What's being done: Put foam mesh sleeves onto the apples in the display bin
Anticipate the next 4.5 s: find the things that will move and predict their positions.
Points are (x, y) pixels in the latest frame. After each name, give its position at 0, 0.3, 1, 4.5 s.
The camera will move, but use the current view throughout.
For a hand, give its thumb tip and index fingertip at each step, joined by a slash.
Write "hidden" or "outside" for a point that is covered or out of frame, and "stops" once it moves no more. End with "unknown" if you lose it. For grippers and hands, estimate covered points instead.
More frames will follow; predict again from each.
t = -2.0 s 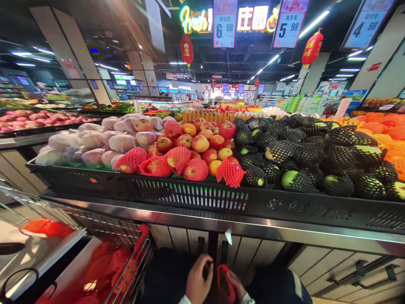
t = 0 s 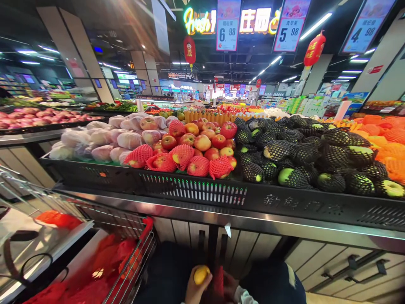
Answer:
yellow-red apple: (201, 274) (206, 276) (209, 279) (228, 268)
red foam mesh sleeve: hidden (215, 290) (209, 286) (221, 275)
left hand: (211, 271)/(203, 263) (204, 265)/(208, 269) (208, 270)/(214, 271) (235, 162)/(225, 151)

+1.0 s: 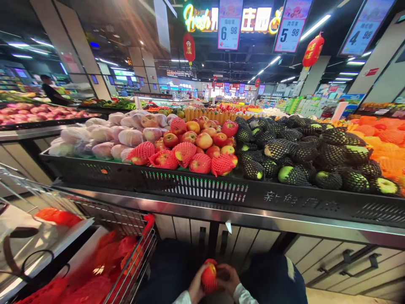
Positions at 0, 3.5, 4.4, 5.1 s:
yellow-red apple: (209, 273) (229, 261) (236, 150) (230, 154)
red foam mesh sleeve: (209, 279) (223, 267) (231, 152) (228, 153)
red apple: (232, 160) (227, 156) (184, 239) (197, 260)
left hand: (209, 264)/(214, 265) (237, 159)/(227, 149) (191, 240)/(172, 230) (193, 267)/(195, 250)
right hand: (216, 275)/(217, 267) (226, 276)/(227, 254) (225, 156)/(235, 147) (212, 168)/(213, 165)

